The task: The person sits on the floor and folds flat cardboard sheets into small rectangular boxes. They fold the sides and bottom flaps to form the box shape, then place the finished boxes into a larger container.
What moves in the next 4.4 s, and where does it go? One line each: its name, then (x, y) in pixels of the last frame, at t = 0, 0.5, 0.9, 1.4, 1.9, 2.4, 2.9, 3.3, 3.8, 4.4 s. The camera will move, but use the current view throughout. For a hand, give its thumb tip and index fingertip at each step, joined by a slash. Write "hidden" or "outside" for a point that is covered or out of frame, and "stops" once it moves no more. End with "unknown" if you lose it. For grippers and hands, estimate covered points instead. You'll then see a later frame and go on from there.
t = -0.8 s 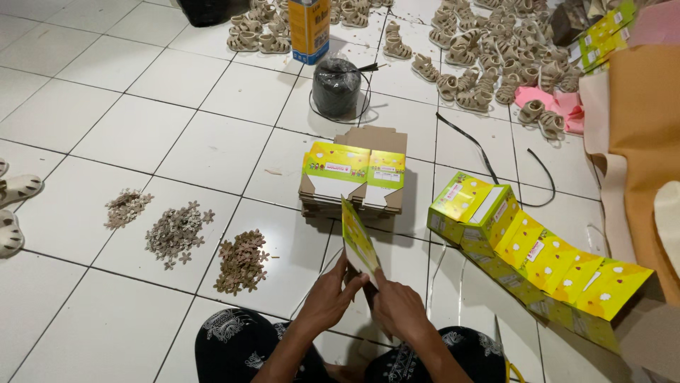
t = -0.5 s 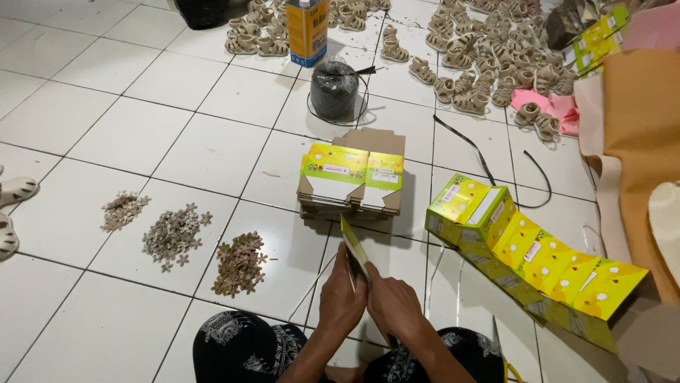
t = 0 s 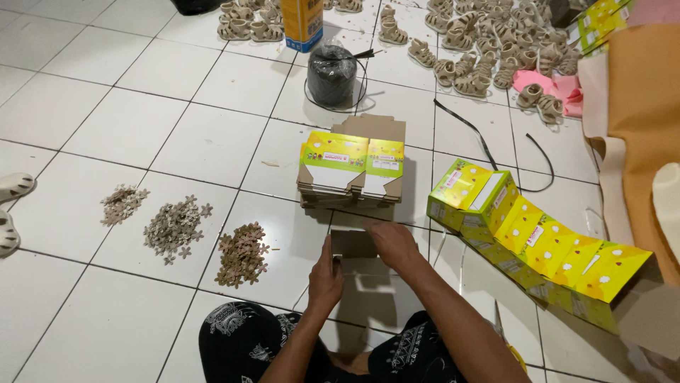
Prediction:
yellow-green cardboard box: (356, 251) (350, 260) (348, 268) (348, 272) (361, 275) (357, 273) (357, 272) (355, 274) (355, 273) (350, 271)
left hand: (338, 260)/(330, 230) (321, 266)/(319, 237) (324, 269)/(322, 245) (354, 268)/(327, 225) (348, 275)/(327, 237) (352, 275)/(324, 242) (353, 262)/(318, 238) (351, 270)/(327, 248) (356, 275)/(315, 240) (332, 269)/(328, 252)
right hand: (383, 242)/(368, 224) (361, 257)/(343, 229) (373, 274)/(356, 254) (375, 275)/(342, 256) (394, 274)/(404, 244) (355, 276)/(384, 252) (362, 285)/(386, 257) (363, 270)/(381, 263) (366, 263)/(382, 262) (413, 273)/(381, 273)

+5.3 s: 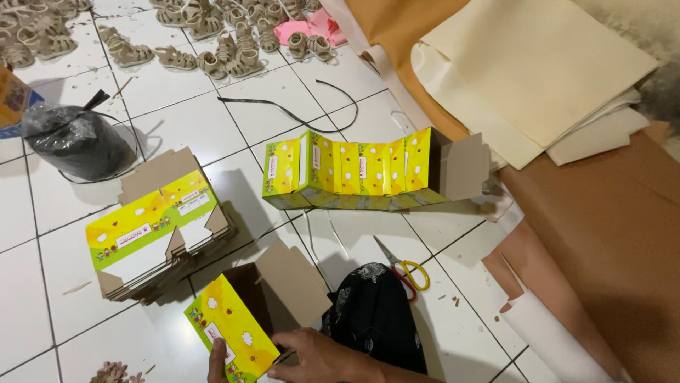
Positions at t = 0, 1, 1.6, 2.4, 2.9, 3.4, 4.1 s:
yellow-green cardboard box: (246, 314) (476, 144) (467, 136) (468, 160) (464, 162) (506, 142) (466, 154)
left hand: (227, 318)/(249, 303) (279, 320)/(271, 327) (302, 306)/(295, 305) (425, 213)/(422, 179) (418, 213)/(416, 179) (425, 199)/(431, 177) (420, 196)/(418, 192)
right hand: (271, 371)/(272, 354) (450, 183)/(455, 180) (442, 178)/(446, 175) (439, 185)/(444, 190) (448, 179)/(453, 188) (495, 164)/(494, 167) (458, 173)/(461, 180)

